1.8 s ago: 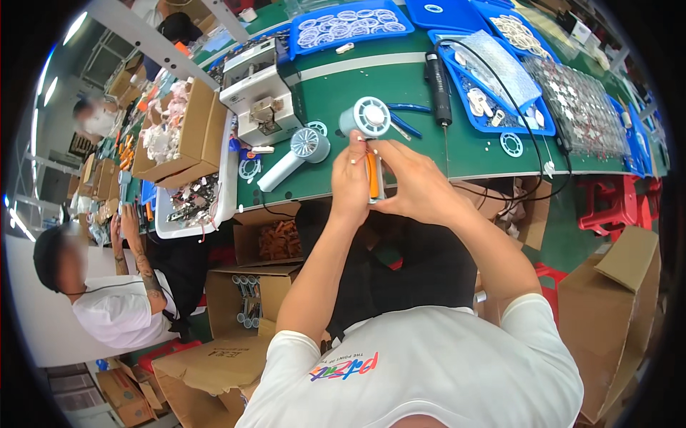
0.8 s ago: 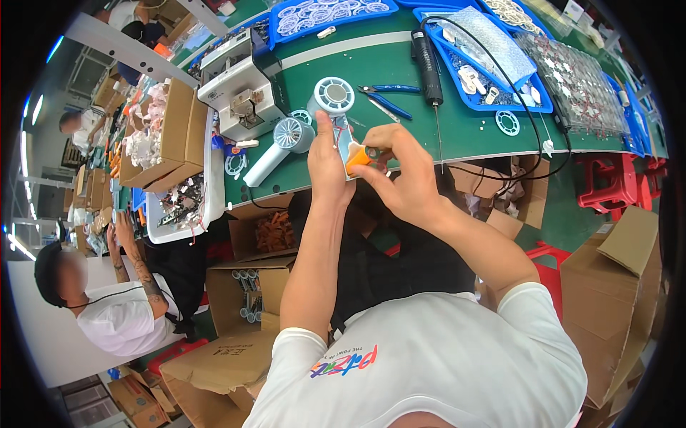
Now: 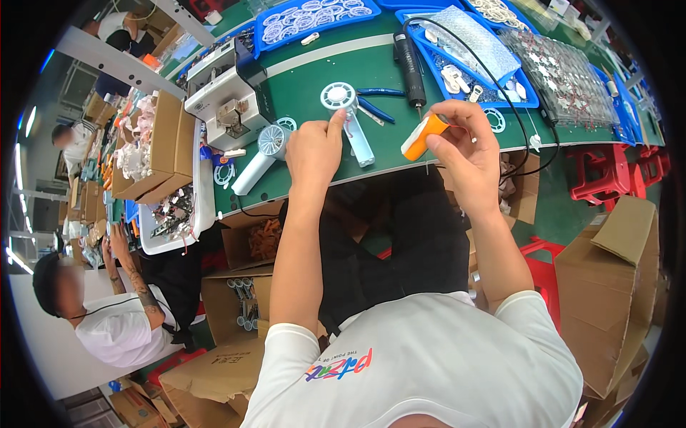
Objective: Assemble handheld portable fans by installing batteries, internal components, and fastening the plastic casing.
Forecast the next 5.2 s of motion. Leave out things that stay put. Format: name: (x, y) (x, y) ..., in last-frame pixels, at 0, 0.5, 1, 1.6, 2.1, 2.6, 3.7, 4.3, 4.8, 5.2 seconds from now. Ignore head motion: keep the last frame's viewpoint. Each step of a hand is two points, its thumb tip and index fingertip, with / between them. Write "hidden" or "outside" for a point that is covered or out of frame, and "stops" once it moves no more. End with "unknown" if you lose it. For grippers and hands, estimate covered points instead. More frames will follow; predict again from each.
orange cylindrical battery: (424, 137) (394, 160) (405, 159) (386, 164) (395, 164) (392, 168) (400, 190) (398, 176) stops
white foam tape strip: (415, 135) (387, 152) (384, 156) (372, 162) (376, 164) (374, 171) (392, 180) (354, 171) (383, 176) (377, 180)
left hand: (339, 119)/(328, 147) (382, 166)/(387, 151) (387, 162)/(384, 159) (363, 169)/(363, 151) (381, 206)/(383, 160) (369, 183)/(372, 170) (384, 197)/(388, 181) (367, 178)/(363, 174) (379, 194)/(381, 179) (376, 186)/(378, 180)
right hand: (429, 144)/(432, 111) (403, 168)/(402, 133) (403, 173)/(398, 151) (397, 167)/(389, 139) (397, 172)/(390, 142) (392, 179)/(385, 151) (399, 193)/(388, 165) (403, 187)/(399, 159) (407, 180)/(402, 152) (405, 184)/(400, 160)

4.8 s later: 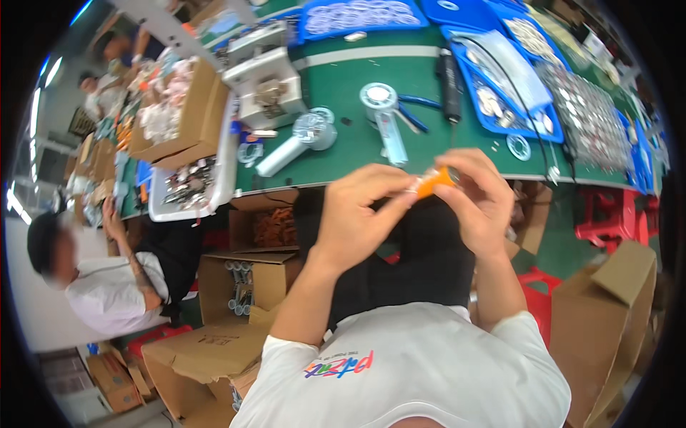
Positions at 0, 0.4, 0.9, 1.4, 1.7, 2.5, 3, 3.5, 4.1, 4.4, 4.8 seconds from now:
orange cylindrical battery: (433, 183) (433, 186) (428, 182) (428, 186) (435, 190) (474, 216) (469, 205) (469, 203) (430, 210) (359, 248) hidden
white foam tape strip: (416, 184) (409, 187) (402, 190) (408, 191) (414, 191) (319, 143) (157, 114) (153, 109) hidden hidden hidden
left hand: (409, 201)/(413, 187) (406, 192)/(410, 187) (395, 189)/(398, 178) (400, 204)/(406, 190) (404, 199)/(409, 188) (312, 157)/(311, 142) (154, 119)/(153, 120) (149, 117)/(151, 115) (212, 171)/(222, 159) (356, 268)/(351, 249) (273, 253)/(261, 241)
right hand: (438, 192)/(439, 165) (435, 195)/(435, 172) (430, 192)/(433, 166) (433, 191)/(434, 164) (442, 197)/(443, 173) (490, 230)/(494, 196) (482, 215)/(485, 187) (479, 213)/(483, 184) (433, 220)/(431, 190) (379, 253)/(370, 230) (393, 225)/(387, 205)

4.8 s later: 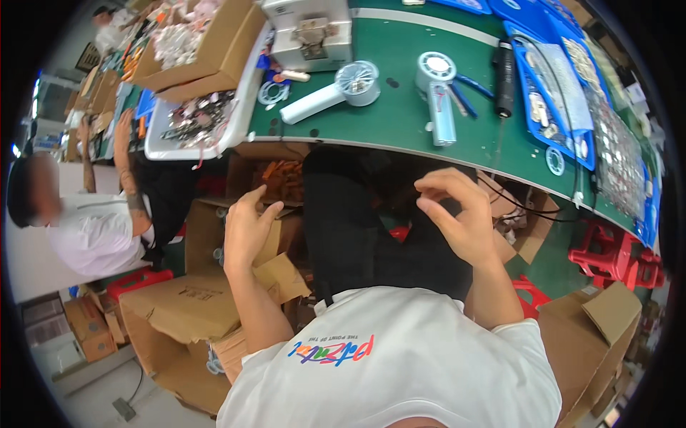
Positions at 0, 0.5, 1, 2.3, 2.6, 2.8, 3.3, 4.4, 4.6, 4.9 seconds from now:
light blue cylindrical fan head: (435, 71) (422, 81) (452, 135) (458, 124) stops
light blue open fan handle: (442, 118) (466, 111) (466, 109) (480, 142) (481, 148) stops
black electric screwdriver: (504, 78) (504, 78) (504, 78) (662, 232) (649, 206) (628, 176) (587, 154) (592, 168) (589, 166) (588, 163)
light blue slotted ring cover: (437, 65) (415, 77) hidden hidden hidden hidden hidden hidden hidden hidden
round display board with wires: (437, 64) (414, 75) hidden hidden hidden hidden hidden hidden hidden hidden
left hand: (274, 210)/(263, 196) (405, 165)/(412, 135) (445, 136)/(444, 128) (452, 149)/(452, 145) (452, 151)/(451, 146) stops
right hand: (420, 205)/(418, 182) (473, 134)/(480, 113) (506, 107)/(503, 83) unknown

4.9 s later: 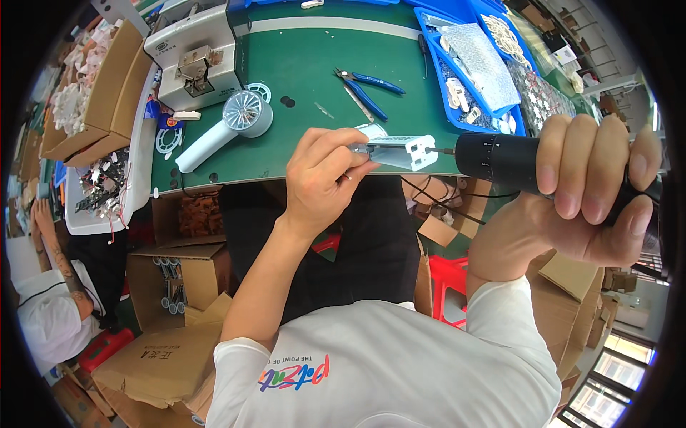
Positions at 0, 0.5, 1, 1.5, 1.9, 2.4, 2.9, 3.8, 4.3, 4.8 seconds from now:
light blue cylindrical fan head: (370, 133) (370, 134) (369, 134) (364, 131) (363, 148) (351, 178) (293, 267) (252, 243) (297, 240) (300, 241)
light blue open fan handle: (402, 152) (401, 157) (400, 156) (392, 138) (380, 124) (408, 189) (337, 278) hidden hidden hidden
black electric screwdriver: (528, 165) (531, 167) (530, 172) (625, 178) (418, 59) (429, 81) stops
light blue slotted ring cover: hidden hidden hidden hidden hidden hidden (293, 265) (243, 237) (291, 235) (287, 233)
round display board with wires: hidden hidden hidden hidden hidden hidden (292, 263) (241, 235) (289, 232) (284, 232)
left hand: (367, 162)/(358, 165) (369, 163)/(359, 166) (367, 164)/(357, 166) (362, 158)/(357, 153) (360, 153)/(357, 127) (356, 193)/(367, 153) (304, 284)/(302, 257) (265, 250)/(252, 217) (313, 259)/(295, 187) (306, 264)/(298, 200)
right hand: (630, 239)/(642, 167) (633, 232)/(643, 161) (625, 252)/(640, 185) unknown

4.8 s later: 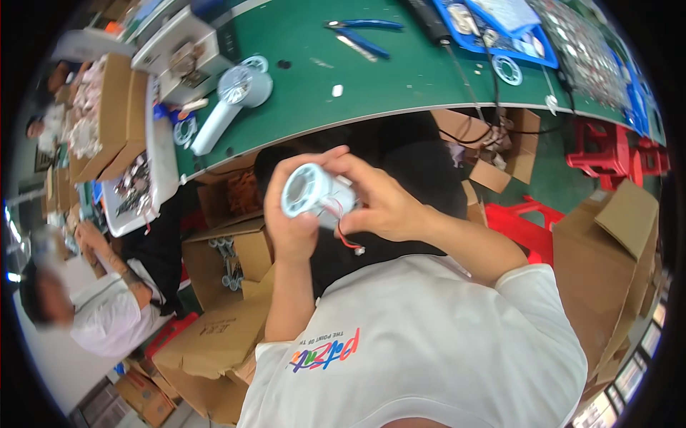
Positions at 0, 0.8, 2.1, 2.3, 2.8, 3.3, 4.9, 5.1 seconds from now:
light blue cylindrical fan head: (317, 195) (375, 147) (467, 158) (470, 175) (433, 184) (437, 187) (373, 140) (376, 137)
light blue slotted ring cover: (302, 189) (362, 131) (467, 158) (472, 172) (436, 180) (493, 142) hidden hidden
round display board with wires: (299, 188) hidden (467, 158) (473, 170) (457, 177) (441, 183) (371, 132) (375, 128)
left hand: (319, 216)/(312, 155) (368, 150)/(376, 109) (480, 196)/(482, 136) (478, 201)/(481, 137) (445, 212)/(441, 147) (452, 208)/(454, 159) (389, 158)/(370, 102) (389, 148)/(371, 98)
right hand: (338, 228)/(316, 172) (615, 241)/(631, 222) unknown

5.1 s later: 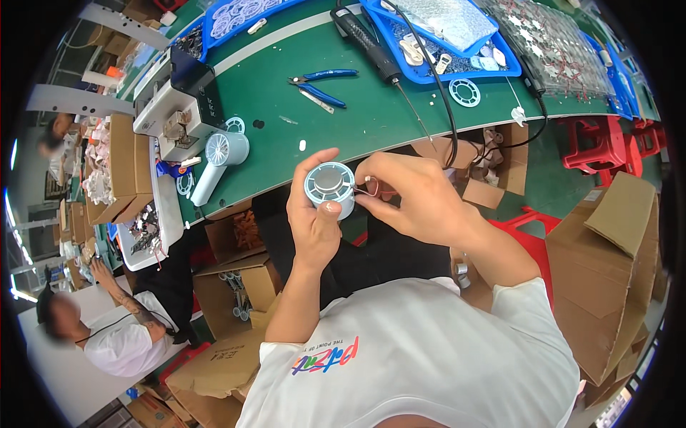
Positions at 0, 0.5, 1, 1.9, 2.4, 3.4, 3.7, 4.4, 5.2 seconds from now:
light blue cylindrical fan head: (330, 188) (331, 188) (327, 189) (326, 197) (329, 198) (368, 210) (404, 233) (463, 249) hidden
round display board with wires: (329, 180) (330, 180) (325, 178) (554, 89) (568, 41) hidden hidden hidden hidden
left hand: (335, 199)/(328, 151) (347, 194)/(330, 154) (337, 193)/(326, 153) (321, 190)/(336, 171) (330, 191)/(335, 170) (393, 239)/(370, 176) (407, 261)/(398, 202) (377, 251)/(374, 212) (223, 171)/(206, 157)
right hand: (368, 199)/(371, 193) (374, 189)/(376, 180) (371, 193)/(369, 188) (568, 92)/(567, 94) (572, 40)/(569, 41) (424, 229)/(407, 172) (409, 245)/(408, 217) (458, 235)/(467, 214) (426, 210)/(437, 218)

